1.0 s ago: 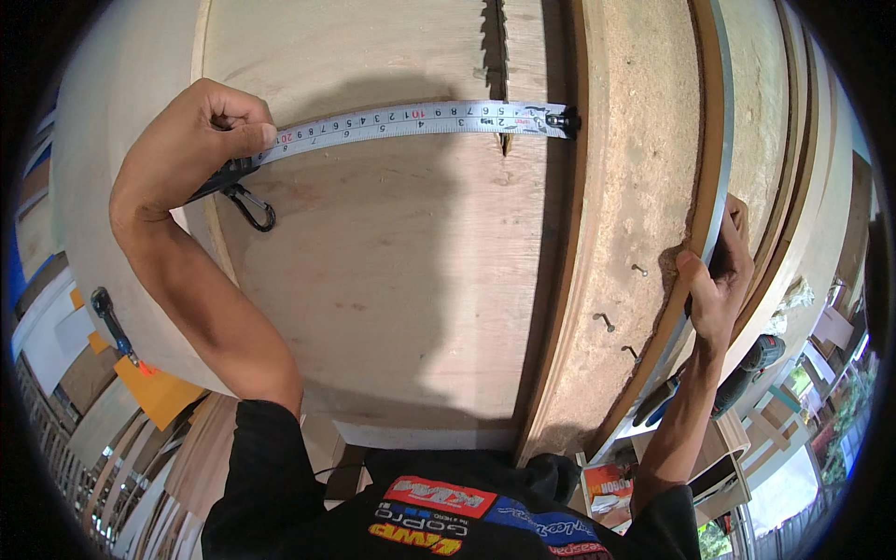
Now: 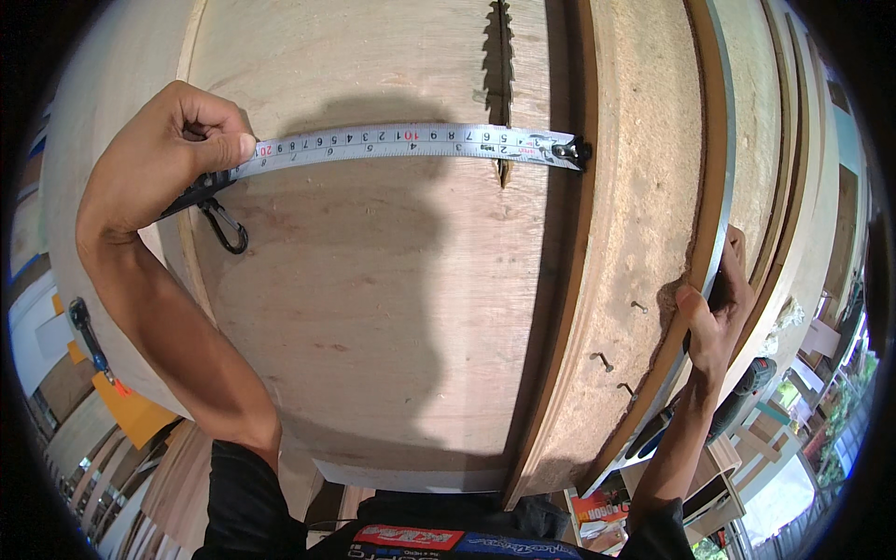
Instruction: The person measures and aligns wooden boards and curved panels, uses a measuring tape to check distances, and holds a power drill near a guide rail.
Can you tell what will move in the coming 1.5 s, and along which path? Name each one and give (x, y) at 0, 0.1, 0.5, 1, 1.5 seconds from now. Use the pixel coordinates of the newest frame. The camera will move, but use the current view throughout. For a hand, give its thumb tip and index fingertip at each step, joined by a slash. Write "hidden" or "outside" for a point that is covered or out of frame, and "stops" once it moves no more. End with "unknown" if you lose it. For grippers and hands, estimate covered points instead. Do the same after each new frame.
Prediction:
tape measure with white blade and black clip: (343, 144) (343, 143) (343, 146) (344, 144) (320, 176)
left hand: (256, 151)/(236, 168) (258, 149)/(238, 168) (256, 152)/(241, 167) (252, 150)/(244, 162) (249, 195)/(247, 194)
right hand: (682, 295)/(702, 218) (683, 295)/(701, 219) (682, 296)/(698, 220) (674, 288)/(689, 224) (658, 254)/(685, 182)

